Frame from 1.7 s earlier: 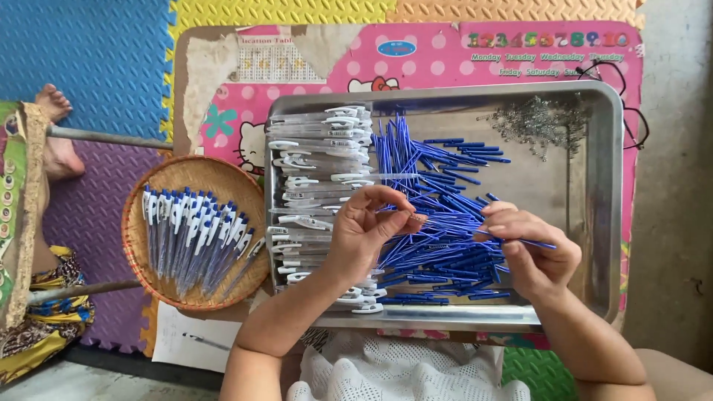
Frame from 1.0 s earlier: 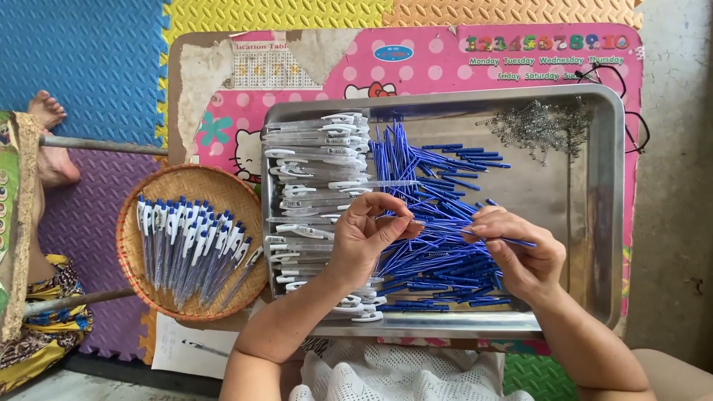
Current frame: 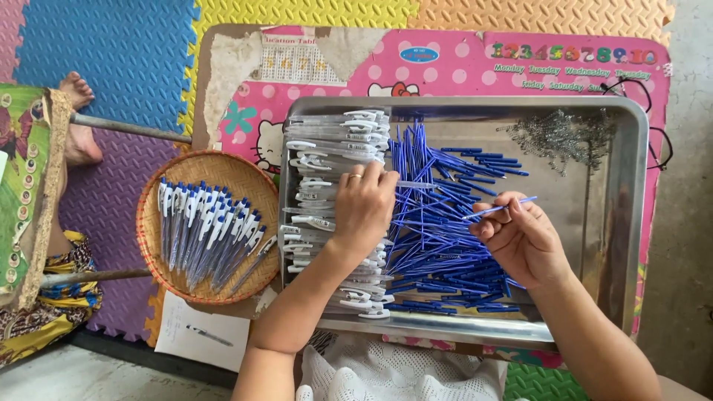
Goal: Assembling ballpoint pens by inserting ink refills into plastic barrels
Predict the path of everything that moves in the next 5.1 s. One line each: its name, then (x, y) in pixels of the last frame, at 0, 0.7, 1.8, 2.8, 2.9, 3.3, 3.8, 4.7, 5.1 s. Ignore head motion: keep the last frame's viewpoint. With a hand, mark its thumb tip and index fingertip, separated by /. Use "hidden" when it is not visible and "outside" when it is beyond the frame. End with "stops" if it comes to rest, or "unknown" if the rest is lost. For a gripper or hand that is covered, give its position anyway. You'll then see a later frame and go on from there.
thin blue ink refill: (499, 208) (531, 233) hidden hidden hidden hidden hidden hidden hidden
clear pen barrel with white clip: (394, 183) (411, 203) (413, 218) (444, 233) (449, 237) (451, 241) (412, 213) (454, 245) (462, 252)
dark blue pen plunger tube: hidden hidden hidden (534, 217) (544, 214) (542, 211) (468, 249) (533, 221) (525, 229)
left hand: (390, 186)/(393, 180) (401, 202)/(403, 194) (419, 235)/(435, 223) (423, 248)/(449, 231) (425, 249)/(453, 235) (425, 251)/(455, 238) (423, 245)/(432, 222) (447, 259)/(467, 255) (452, 265)/(470, 265)
right hand: (517, 206)/(499, 202) (536, 236)/(516, 230) (527, 212)/(529, 197) (563, 219)/(563, 199) (571, 214)/(573, 194) (561, 213)/(571, 188) (467, 255)/(454, 240) (549, 221)/(532, 213) (526, 224)/(517, 220)

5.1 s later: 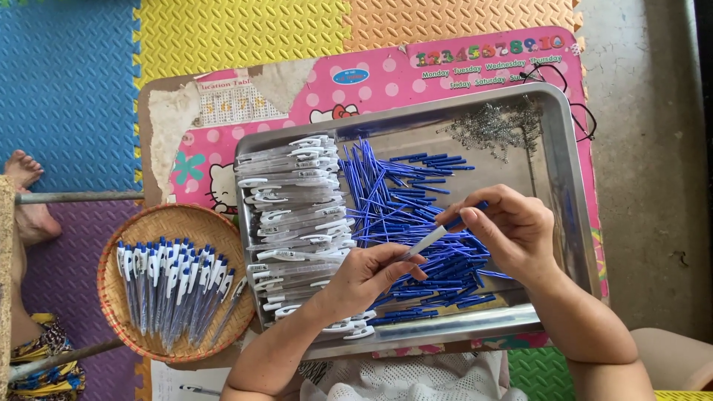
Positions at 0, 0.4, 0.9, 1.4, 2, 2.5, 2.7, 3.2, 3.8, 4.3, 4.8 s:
clear pen barrel with white clip: (414, 251) (416, 246) (407, 244) (414, 247) (414, 248) (412, 242) (412, 237) (416, 240) (412, 233) (418, 242) (417, 227)
dark blue pen plunger tube: (463, 217) (447, 217) (442, 216) (438, 215) (438, 215) (440, 218) (441, 219) (443, 221) (434, 206) (444, 219) hidden
left hand: (409, 264)/(426, 261) (409, 263)/(424, 266) (404, 266)/(416, 274) (410, 270)/(422, 278) (411, 271)/(421, 277) (410, 264)/(420, 269) (408, 260)/(415, 257) (409, 252)/(418, 242) (407, 254)/(423, 243) (412, 251)/(427, 246) (415, 243)/(420, 255)
right hand: (462, 212)/(456, 210) (445, 217)/(432, 206) (439, 222)/(418, 204) (445, 210)/(432, 206) (442, 212)/(427, 206) (431, 229)/(413, 194) (403, 253)/(399, 195) (452, 204)/(407, 240) (413, 231)/(393, 233) (456, 201)/(412, 250) (409, 225)/(395, 198)

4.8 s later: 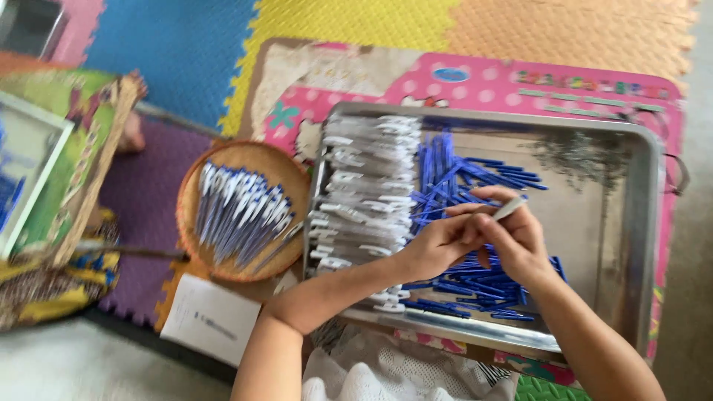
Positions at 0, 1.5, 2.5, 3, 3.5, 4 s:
thin blue ink refill: hidden hidden (490, 182) outside outside (576, 202)
left hand: (487, 231)/(489, 243) (285, 228)/(253, 193) (426, 173)/(432, 157) (534, 187)/(559, 196) (616, 203)/(609, 209) (471, 201)/(478, 191)
right hand: (484, 215)/(476, 188) (547, 185)/(540, 158) (485, 189)/(485, 178) outside outside (576, 206)/(580, 196)

